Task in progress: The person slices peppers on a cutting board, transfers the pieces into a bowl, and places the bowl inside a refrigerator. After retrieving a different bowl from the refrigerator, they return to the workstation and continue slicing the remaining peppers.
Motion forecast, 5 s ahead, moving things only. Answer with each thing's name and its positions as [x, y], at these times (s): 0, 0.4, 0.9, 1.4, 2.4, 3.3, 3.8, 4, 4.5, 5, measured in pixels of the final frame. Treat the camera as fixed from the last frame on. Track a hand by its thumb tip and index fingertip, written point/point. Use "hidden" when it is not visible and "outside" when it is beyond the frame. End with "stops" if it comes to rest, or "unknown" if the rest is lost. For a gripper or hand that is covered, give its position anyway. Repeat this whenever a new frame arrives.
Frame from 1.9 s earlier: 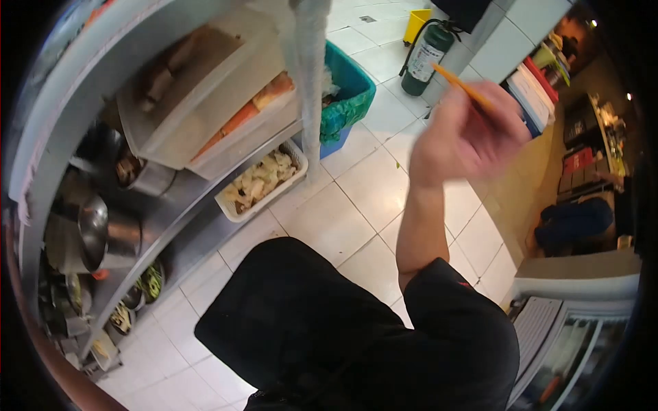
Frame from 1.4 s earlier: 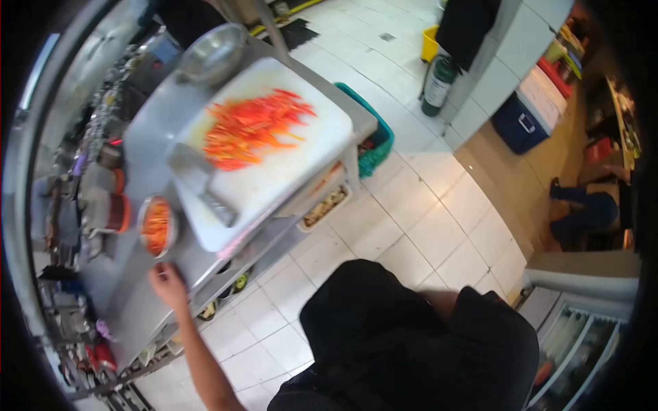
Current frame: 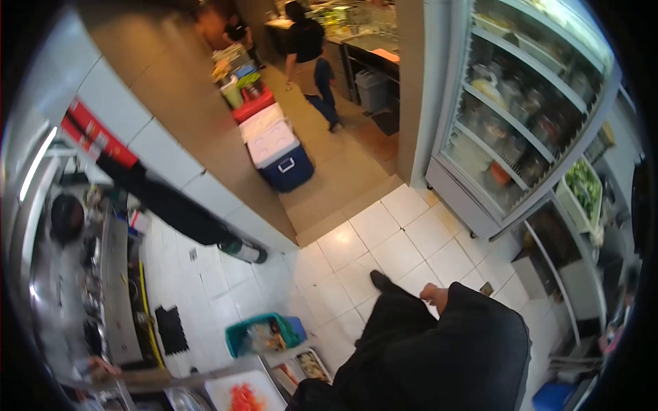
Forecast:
small steel bowl of sliced peppers: hidden hidden [301, 269] [328, 181] [380, 157] [518, 29] [532, 29] [534, 33] hidden hidden
glass refrigerator door: [524, 108] [524, 108] [524, 108] [557, 83] [625, 254] hidden [608, 318] [605, 313] [598, 311] [593, 304]
left hand: [250, 389]/[249, 387] [297, 281]/[296, 281] [309, 235]/[309, 237] [326, 184]/[328, 187] [369, 157]/[374, 158] [510, 22]/[514, 26] [530, 19]/[533, 23] [538, 19]/[539, 24] [570, 30]/[570, 35] [575, 39]/[576, 43]
right hand: [418, 293]/[421, 294] [424, 191]/[428, 189] [445, 90]/[445, 85] [443, 95]/[447, 95] [438, 200]/[441, 206] [527, 280]/[527, 300] [500, 244]/[500, 265] [482, 220]/[481, 242] [457, 183]/[454, 204] [456, 189]/[448, 218]

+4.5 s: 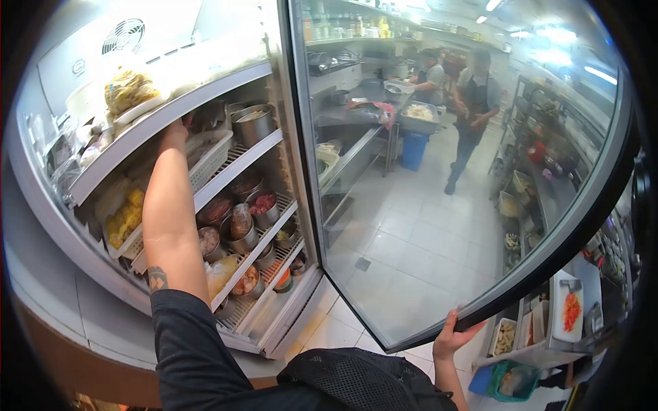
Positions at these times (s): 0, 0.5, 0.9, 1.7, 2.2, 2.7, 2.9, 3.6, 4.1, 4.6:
small steel bowl of sliced peppers: hidden hidden hidden [250, 94] [237, 100] hidden hidden hidden hidden hidden
glass refrigerator door: [452, 149] [443, 153] [447, 151] [452, 140] [451, 118] [451, 127] [455, 123] [429, 113] [422, 108] [416, 91]
left hand: [173, 86]/[171, 93] [184, 88]/[181, 93] [163, 110]/[163, 118] [237, 93]/[241, 91] [235, 83]/[232, 90] [266, 83]/[262, 85] [324, 108]/[325, 99] [533, 309]/[554, 281] [543, 350]/[566, 314] unknown
right hand: [453, 310]/[478, 302] [455, 310]/[484, 302] [462, 301]/[488, 292] [456, 301]/[478, 292] [455, 304]/[481, 298] [451, 307]/[481, 298] [450, 305]/[475, 293] [447, 297]/[459, 285] [459, 279]/[468, 272] [457, 278]/[471, 266]

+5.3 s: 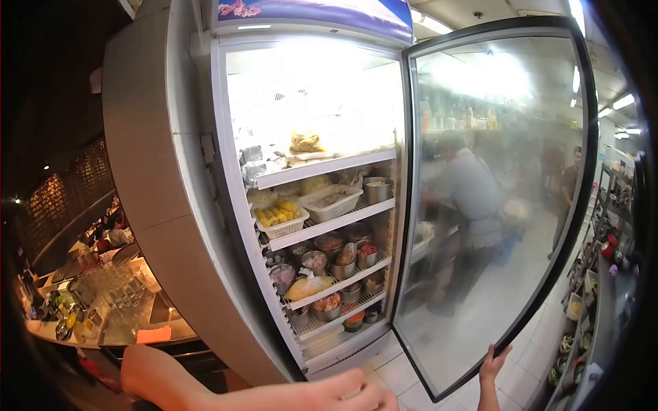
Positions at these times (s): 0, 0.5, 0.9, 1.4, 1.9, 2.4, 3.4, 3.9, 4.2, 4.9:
glass refrigerator door: [493, 195] [462, 221] [440, 221] [348, 234] stops
right hand: [493, 344]/[509, 339] [460, 375]/[472, 368] [378, 407]/[391, 393] outside outside outside unknown

